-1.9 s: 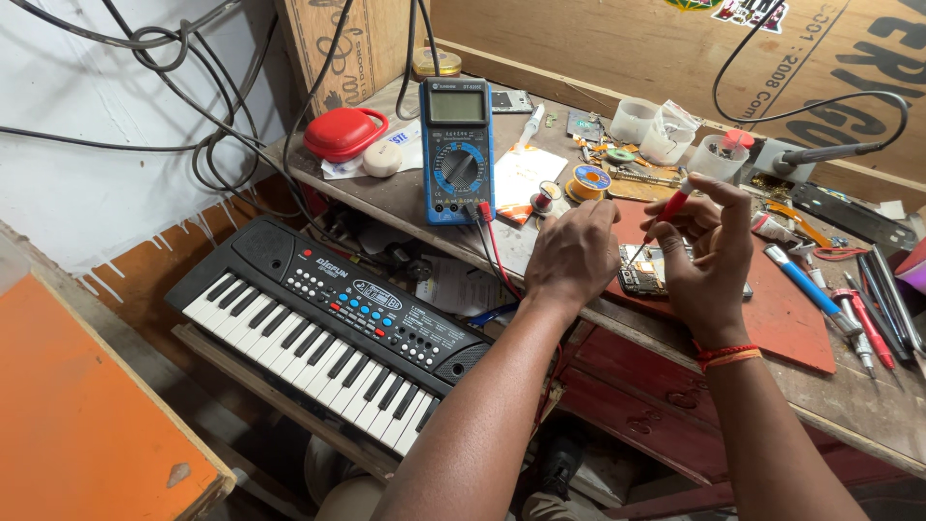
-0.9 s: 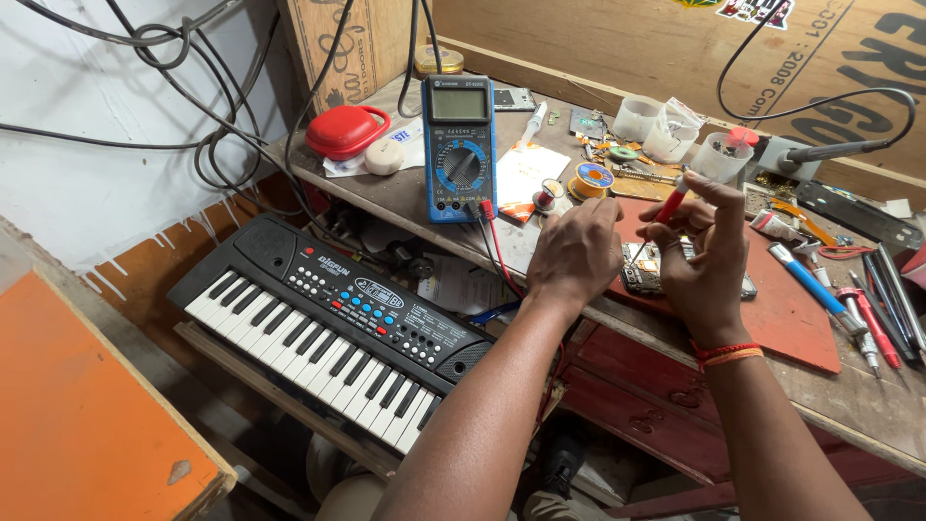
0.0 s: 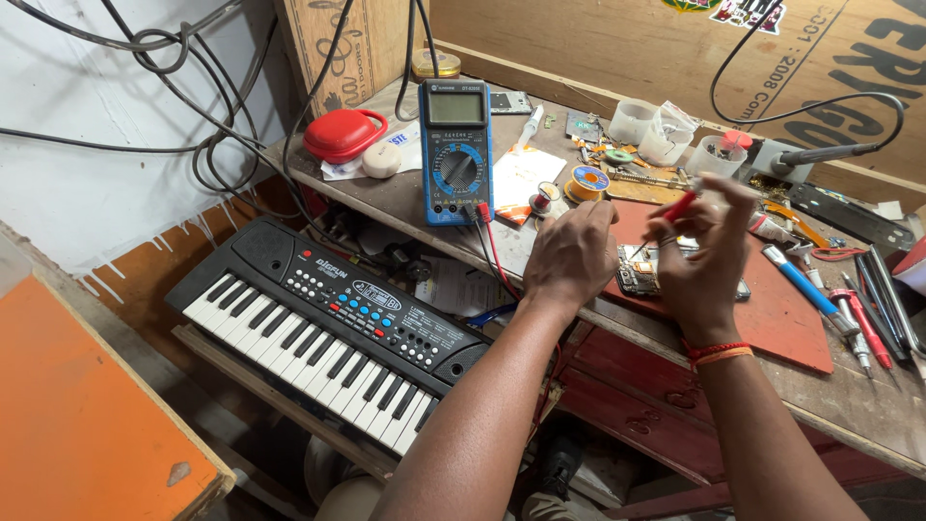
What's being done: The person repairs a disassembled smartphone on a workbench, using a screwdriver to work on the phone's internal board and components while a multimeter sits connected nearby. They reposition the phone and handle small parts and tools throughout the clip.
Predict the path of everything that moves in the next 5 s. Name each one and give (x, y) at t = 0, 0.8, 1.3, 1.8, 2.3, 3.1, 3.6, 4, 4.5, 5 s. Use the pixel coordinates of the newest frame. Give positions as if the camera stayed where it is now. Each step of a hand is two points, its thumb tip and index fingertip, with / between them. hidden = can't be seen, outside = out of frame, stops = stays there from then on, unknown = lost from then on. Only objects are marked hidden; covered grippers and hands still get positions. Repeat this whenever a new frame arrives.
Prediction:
red precision screwdriver: (673, 213) (757, 205) (730, 203) (732, 222) (678, 261) (676, 259) (671, 254) (689, 250) (677, 250) (665, 255)
disassembled smartphone: (655, 272) (674, 272) (668, 273) (673, 274) (652, 275) (653, 275) (656, 273) (663, 273) stops
left hand: (598, 228)/(607, 217) (603, 234)/(607, 229) (612, 250)/(618, 247) (606, 239)/(613, 232) (608, 237)/(615, 228) stops
right hand: (658, 218)/(701, 183) (732, 208)/(800, 185) (704, 205)/(758, 177) (703, 211)/(697, 211) (654, 263)/(657, 245) (659, 262)/(654, 251) (671, 265)/(659, 253) (683, 259)/(657, 247) (693, 271)/(659, 252) (682, 260)/(652, 252)

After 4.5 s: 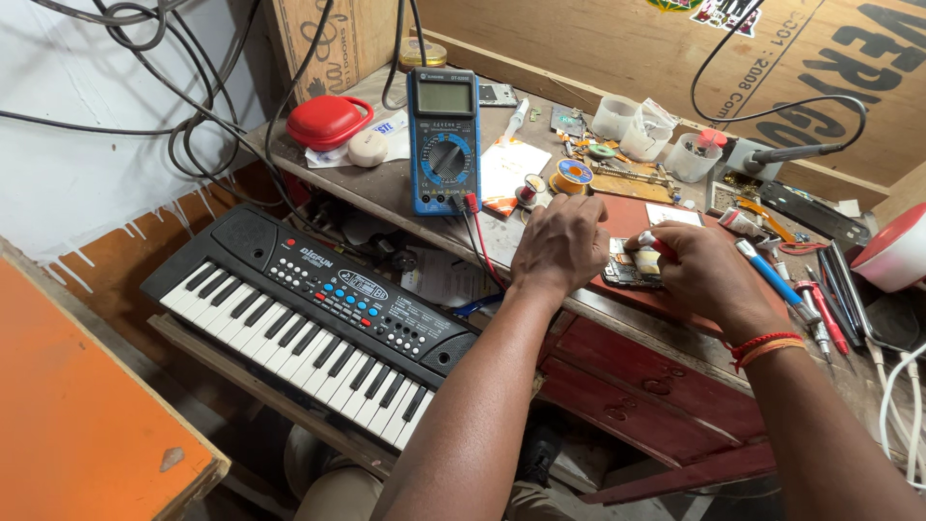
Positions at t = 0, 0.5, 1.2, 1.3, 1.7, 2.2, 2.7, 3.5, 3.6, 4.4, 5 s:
red precision screwdriver: (654, 243) (643, 249) (669, 241) (664, 242) (658, 242) (661, 219) stops
disassembled smartphone: (639, 265) (643, 266) (640, 269) (639, 268) (639, 268) (657, 267) stops
left hand: (591, 225)/(596, 220) (592, 226)/(597, 222) (593, 227)/(599, 244) stops
right hand: (669, 264)/(637, 245) (659, 253)/(631, 246) (638, 253)/(642, 242) (633, 249)/(634, 239) (639, 249)/(636, 236) (634, 244)/(637, 246) (632, 245)/(642, 246) (634, 245)/(649, 249) (632, 243)/(641, 248) (640, 237)/(658, 250) (635, 239)/(652, 245)

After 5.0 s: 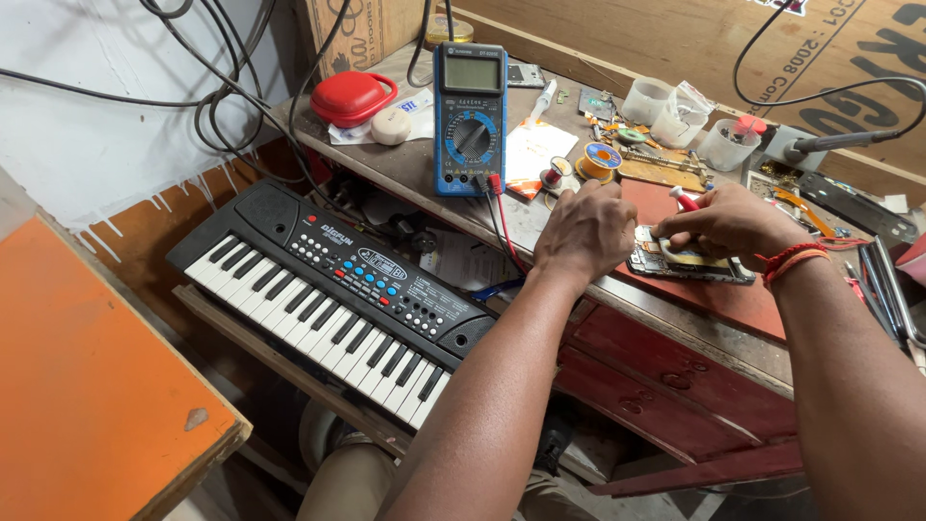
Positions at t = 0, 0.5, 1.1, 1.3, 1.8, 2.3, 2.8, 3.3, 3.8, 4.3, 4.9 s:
red precision screwdriver: (687, 203) (681, 207) (664, 211) (662, 210) (652, 210) (641, 207) (650, 208) (658, 205) (723, 217) (827, 237) (787, 280)
disassembled smartphone: (689, 260) (679, 260) (660, 262) (660, 262) (655, 261) (644, 260) (649, 260) (651, 257) (665, 254) stops
left hand: (620, 209)/(624, 231) (614, 212)/(614, 234) (600, 218)/(599, 239) (599, 219)/(598, 237) stops
right hand: (660, 230)/(678, 237) (651, 234)/(672, 246) (638, 234)/(648, 241) (636, 237)/(650, 245) (632, 231)/(648, 245) (625, 226)/(645, 239) (630, 232)/(642, 246) (632, 230)/(647, 240) (686, 246)/(691, 245) (789, 255)/(780, 252) (763, 297)/(782, 295)

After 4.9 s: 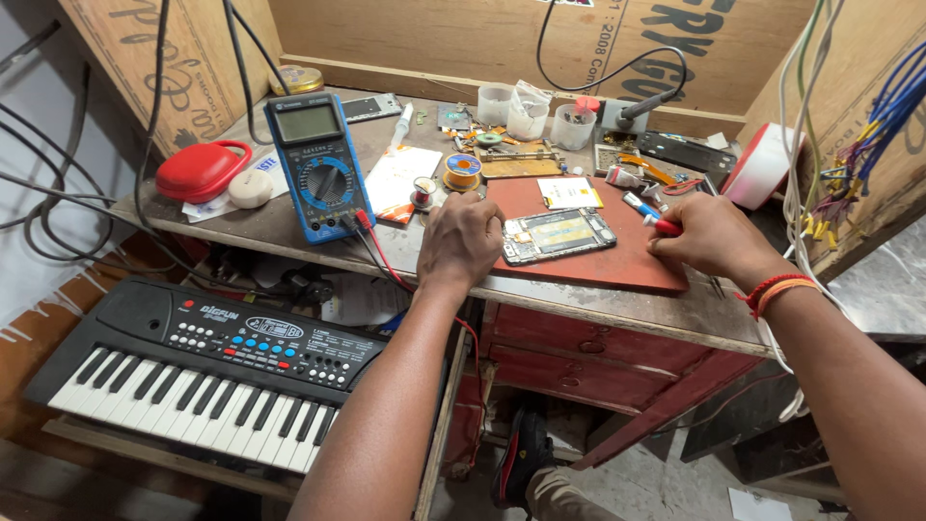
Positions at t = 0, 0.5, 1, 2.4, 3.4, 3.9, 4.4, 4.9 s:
red precision screwdriver: (667, 227) (654, 233) (654, 239) (659, 243) (661, 245) (588, 239) (553, 230) (553, 228)
disassembled smartphone: (557, 236) (558, 235) (555, 237) (555, 235) (558, 236) (545, 240) (535, 245) (535, 243)
right hand: (653, 247)/(668, 241) (648, 244)/(655, 235) (640, 243)/(648, 236) (644, 242)/(653, 233) (645, 244)/(653, 234) (571, 241)/(579, 232) (546, 238)/(544, 225) (548, 236)/(547, 222)

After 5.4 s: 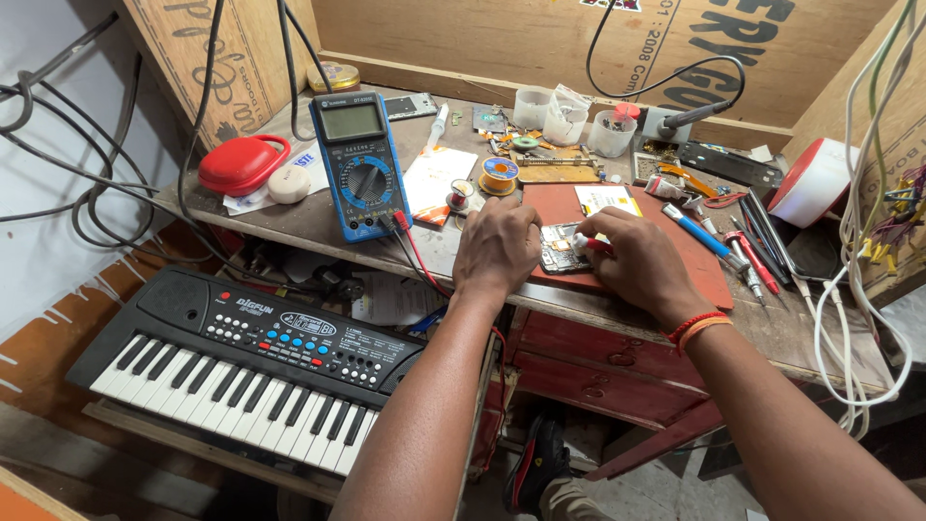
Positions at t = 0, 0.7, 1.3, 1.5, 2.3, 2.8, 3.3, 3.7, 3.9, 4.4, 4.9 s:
red precision screwdriver: (596, 246) (598, 246) (635, 188) (639, 186) (606, 190) (597, 192) (595, 192) (594, 190) (590, 189) (590, 193) (587, 197)
disassembled smartphone: (569, 249) (569, 249) (590, 244) (590, 244) (573, 247) stops
right hand: (588, 248)/(581, 234) (588, 247)/(576, 235) (630, 196)/(610, 187) (631, 193)/(641, 167) (594, 201)/(626, 155) (586, 202)/(614, 157) (581, 203)/(610, 158) (579, 202)/(608, 157) (586, 201)/(602, 153) (589, 202)/(603, 155) (566, 208)/(598, 163)

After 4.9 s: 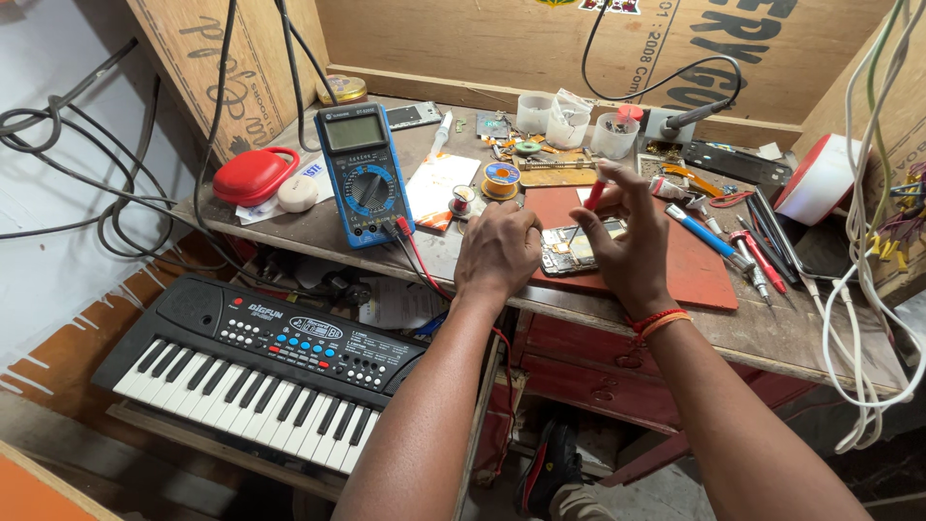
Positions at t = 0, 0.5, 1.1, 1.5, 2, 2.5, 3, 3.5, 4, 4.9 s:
red precision screwdriver: (592, 200) (598, 197) (594, 199) (591, 198) (598, 197) (596, 197) (634, 181) (702, 191) (696, 185) (684, 183)
left hand: (524, 227)/(531, 240) (526, 225)/(533, 239) (528, 226)/(534, 239) (527, 227)/(533, 240) (526, 226)/(534, 239) (528, 226)/(534, 239) (527, 225)/(535, 239) (527, 225)/(534, 241) (526, 227)/(532, 241) (570, 273)/(550, 222)
right hand: (571, 211)/(601, 166) (574, 209)/(611, 162) (577, 210)/(605, 164) (571, 213)/(598, 169) (577, 209)/(611, 166) (584, 210)/(605, 166) (633, 183)/(659, 147) (702, 194)/(723, 173) (698, 193)/(718, 170) (681, 185)/(691, 156)

